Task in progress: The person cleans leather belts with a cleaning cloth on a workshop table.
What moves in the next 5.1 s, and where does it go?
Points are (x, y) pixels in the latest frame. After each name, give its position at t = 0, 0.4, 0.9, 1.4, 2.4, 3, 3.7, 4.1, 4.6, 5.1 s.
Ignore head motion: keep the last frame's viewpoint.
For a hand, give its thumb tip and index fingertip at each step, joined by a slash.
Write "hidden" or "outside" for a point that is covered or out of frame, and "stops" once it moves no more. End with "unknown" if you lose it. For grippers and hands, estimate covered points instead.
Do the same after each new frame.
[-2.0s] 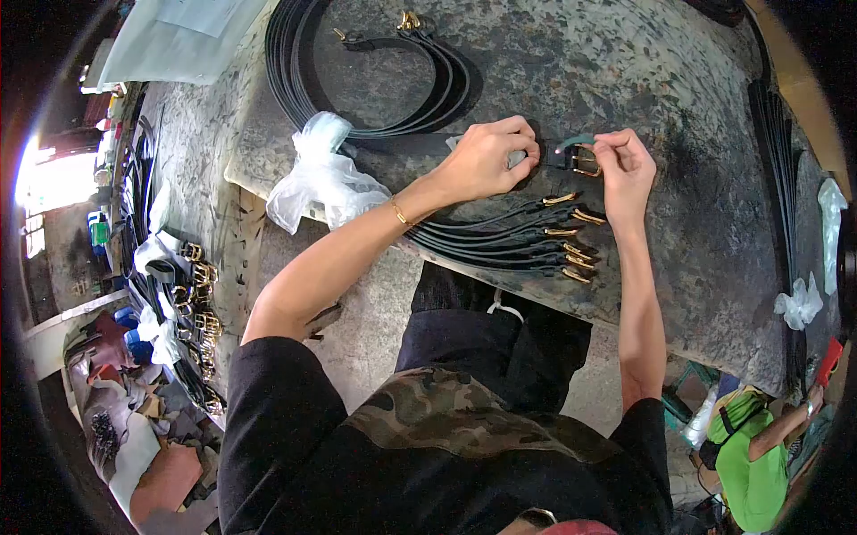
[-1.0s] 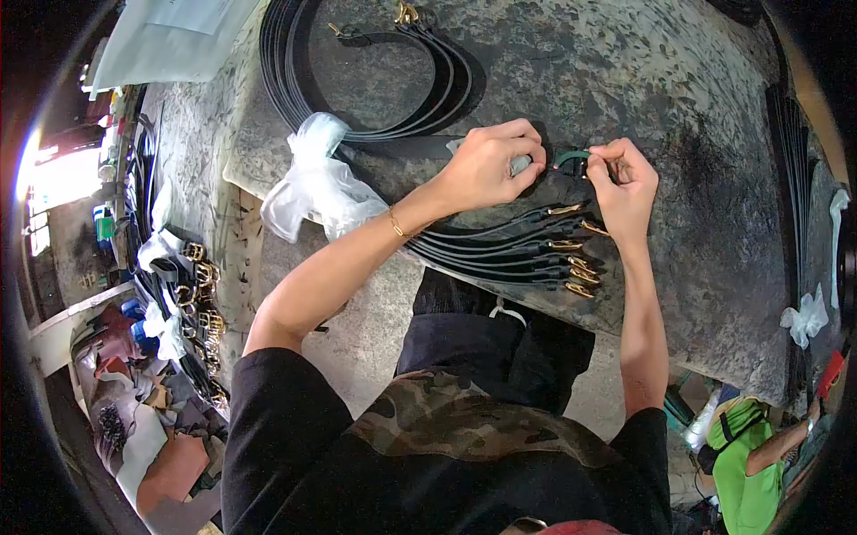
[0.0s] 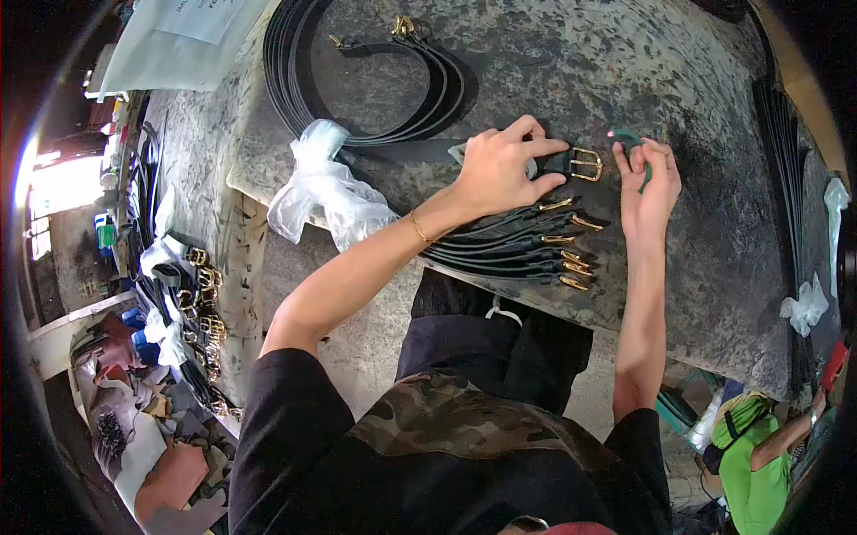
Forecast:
grey cleaning cloth: (530, 167) (476, 153) (476, 152) (475, 153) (532, 166) (532, 166) (471, 155) (455, 160) (454, 161) (513, 182)
curved green incense piece with glowing tip: (633, 142) (650, 142) (592, 139) (588, 143) (589, 156) (586, 155) (627, 138) (570, 136) (564, 143) (580, 130)
left hand: (559, 182)/(559, 147) (572, 168)/(573, 150) (556, 147)/(555, 141) (553, 146)/(552, 141) (551, 174)/(553, 153) (552, 175)/(552, 151) (551, 158)/(548, 151) (526, 150)/(523, 143) (528, 151)/(524, 143) (496, 192)/(515, 172)
right hand: (644, 147)/(643, 142) (657, 145)/(653, 141) (608, 146)/(609, 145) (600, 149)/(603, 149) (605, 152)/(607, 157) (599, 155)/(602, 161) (641, 140)/(639, 142) (586, 136)/(587, 138) (577, 144)/(581, 146) (600, 130)/(596, 133)

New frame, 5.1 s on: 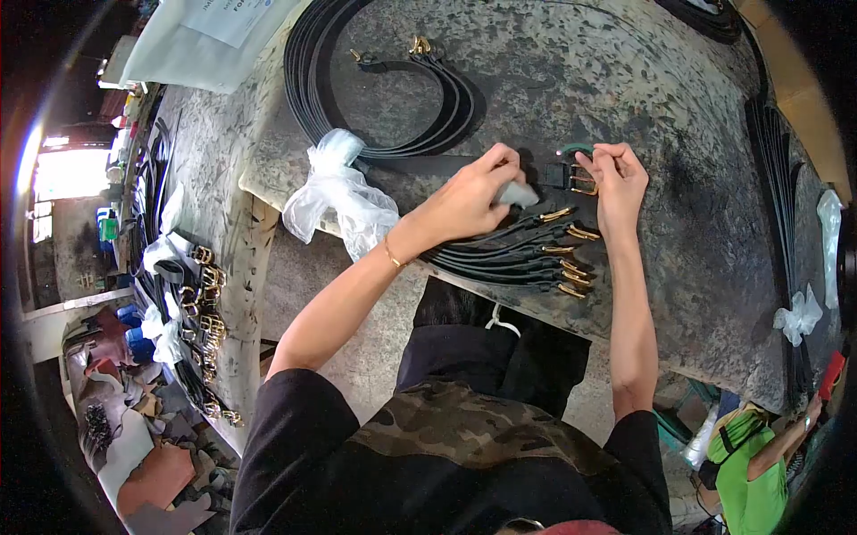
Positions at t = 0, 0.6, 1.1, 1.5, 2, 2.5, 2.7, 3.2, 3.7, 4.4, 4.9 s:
grey cleaning cloth: (517, 195) (531, 185) (557, 179) (499, 187) (481, 150) (477, 155) (461, 155) (471, 240) (426, 209) (706, 309) (601, 425)
curved green incense piece with glowing tip: (580, 148) (606, 141) (623, 142) (620, 139) (619, 137) (710, 229) (726, 337) (710, 388) (708, 391) (696, 416) (669, 447)
black leather belt with gold buckle: (426, 165) (427, 166) (432, 163) (415, 168) (426, 167) (432, 169) (425, 172) (510, 223) (474, 222) stops
left hand: (501, 204)/(519, 185) (508, 204)/(542, 191) (538, 191)/(572, 182) (513, 199)/(504, 190) (535, 198)/(549, 179) (533, 197)/(546, 180) (532, 182)/(535, 161) (504, 229)/(505, 216) (450, 195)/(441, 180) (682, 326)/(706, 317) (664, 409)/(653, 421)
right hand: (597, 148)/(594, 151) (618, 148)/(616, 144) (631, 150)/(629, 149) (629, 147)/(625, 143) (629, 148)/(624, 140) (713, 253)/(715, 236) (720, 356)/(727, 343) (695, 400)/(703, 397) (704, 400)/(709, 394) (688, 426)/(687, 423) (665, 450)/(669, 440)

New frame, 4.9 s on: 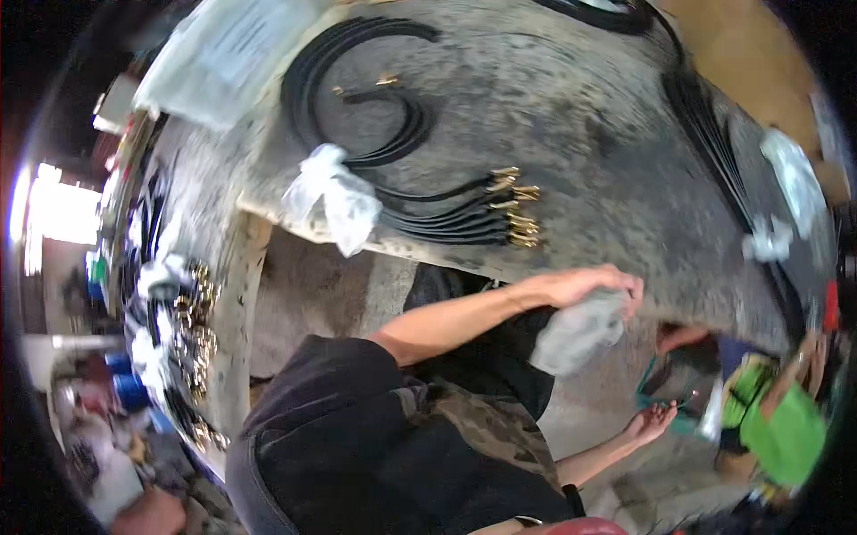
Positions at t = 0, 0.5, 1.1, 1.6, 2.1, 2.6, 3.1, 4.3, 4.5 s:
grey cleaning cloth: (578, 332) (428, 179) (418, 170) (459, 179) (475, 177) (471, 174) (472, 173) (494, 154) (443, 165)
curved green incense piece with glowing tip: (676, 405) (697, 225) (673, 154) (532, 94) (540, 100) (516, 130) (516, 130) (547, 116) (559, 116)
black leather belt with gold buckle: hidden (383, 159) (394, 157) (398, 156) (406, 153) (406, 150) (406, 150) (414, 147) (418, 148)
left hand: (630, 290)/(630, 320) (437, 123)/(424, 118) (465, 155)/(464, 145) (492, 147)/(494, 129) (493, 134)/(491, 132) (489, 131)/(486, 131) (489, 130)/(486, 131) (507, 154)/(511, 138) (514, 158)/(518, 147)
right hand: (673, 409)/(674, 398) (701, 242)/(703, 234) (678, 169)/(677, 166) (537, 108)/(537, 103) (548, 110)/(542, 106) (528, 132)/(530, 132) (528, 129)/(530, 130) (556, 120)/(554, 121) (566, 121)/(562, 124)

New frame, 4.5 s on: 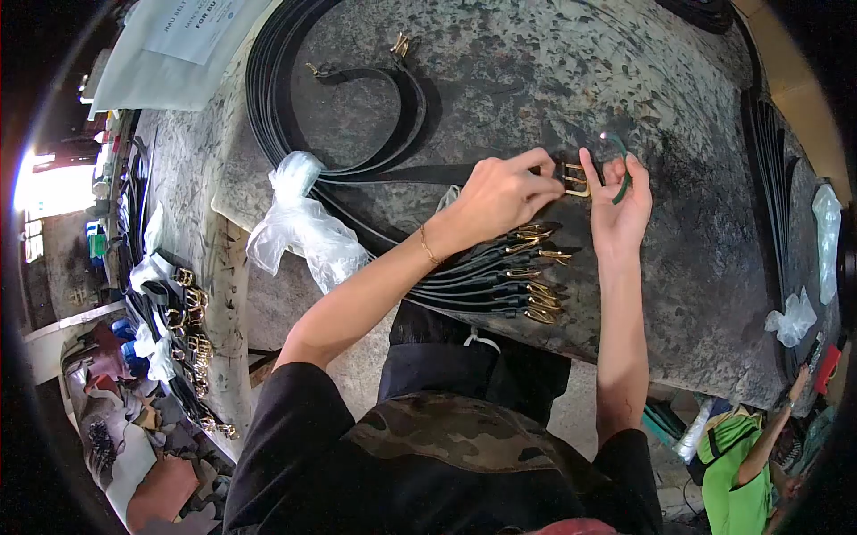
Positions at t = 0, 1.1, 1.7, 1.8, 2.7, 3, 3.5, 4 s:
grey cleaning cloth: (449, 201) (448, 201) (453, 203) (453, 203) (459, 205) (455, 207) (456, 207) (515, 211)
curved green incense piece with glowing tip: (621, 147) (578, 182) (602, 166) (605, 162) (606, 149) (587, 159) (579, 162) (582, 156)
left hand: (548, 201)/(557, 187) (533, 176)/(538, 175) (549, 177)/(544, 165) (546, 177)/(542, 171) (548, 174)/(540, 169) (537, 171)/(531, 167) (536, 169)/(531, 166) (529, 171)/(525, 169)
right hand: (630, 158)/(623, 161) (593, 184)/(595, 189) (622, 176)/(617, 176) (623, 171)/(618, 171) (623, 162)/(618, 161) (600, 163)/(599, 167) (591, 167)/(594, 169) (600, 161)/(601, 165)

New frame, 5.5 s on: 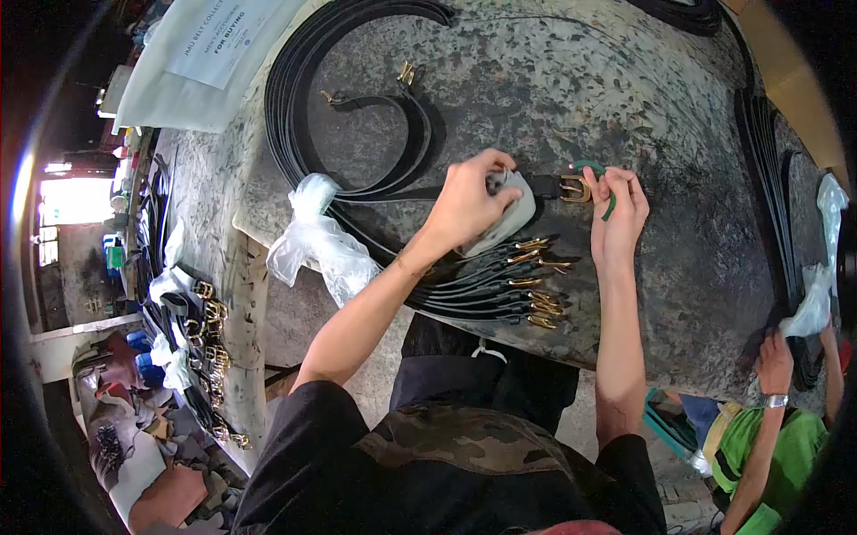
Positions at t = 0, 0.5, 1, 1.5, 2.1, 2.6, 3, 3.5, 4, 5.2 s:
grey cleaning cloth: (509, 210) (529, 207) (529, 219) (552, 208) (497, 221) (528, 202) (525, 196) (515, 198) (515, 200) (504, 198)
curved green incense piece with glowing tip: (596, 167) (604, 167) (613, 167) (619, 165) (615, 164) (614, 164) (617, 164) (615, 164) (621, 160) (552, 172)
left hand: (517, 196)/(514, 167) (534, 161)/(523, 156) (535, 221)/(537, 204) (557, 188)/(544, 172) (480, 220)/(497, 200) (536, 209)/(537, 181) (535, 206)/(533, 177) (527, 208)/(522, 184) (527, 208)/(530, 184) (519, 211)/(523, 197)
right hand: (611, 171)/(606, 174) (618, 172)/(615, 175) (624, 173)/(619, 177) (628, 174)/(623, 176) (627, 172)/(623, 175) (627, 172)/(622, 176) (629, 172)/(624, 175) (627, 172)/(623, 185) (634, 169)/(628, 170) (568, 171)/(570, 170)

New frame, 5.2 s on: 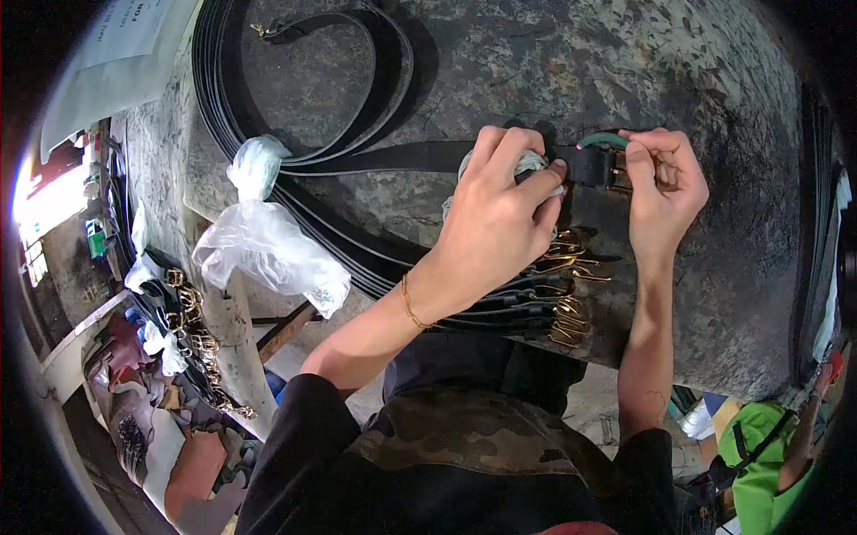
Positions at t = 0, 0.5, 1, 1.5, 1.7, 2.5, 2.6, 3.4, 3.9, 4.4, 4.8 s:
grey cleaning cloth: (530, 169) (533, 169) (536, 193) (540, 207) (587, 179) (552, 226) (560, 225) (571, 214) (570, 180) (565, 211) (558, 191)
curved green incense piece with glowing tip: (605, 138) (603, 139) (598, 138) (617, 132) (650, 126) (682, 118) (679, 114) (736, 226) (694, 411) (702, 396) (776, 322)
black leather belt with gold buckle: (408, 156) (410, 156) (396, 159) (380, 160) (390, 160) (379, 165) (378, 166) (367, 185) (384, 175) (375, 189) (379, 159)
left hand: (552, 191)/(560, 173) (550, 195)/(558, 175) (509, 219)/(556, 174) (507, 193)/(537, 164) (562, 167)/(566, 129) (505, 228)/(525, 214) (525, 220)/(562, 189) (555, 179)/(595, 164) (549, 154)/(580, 140) (554, 194)/(547, 177) (574, 146)/(567, 115)
right hand: (629, 141)/(633, 141) (625, 143)/(629, 140) (622, 142)/(624, 142) (645, 137)/(645, 140) (673, 136)/(668, 135) (699, 137)/(690, 133) (699, 138)/(691, 129) (740, 268)/(742, 239) (674, 417)/(683, 418) (690, 411)/(697, 399) (752, 352)/(766, 322)

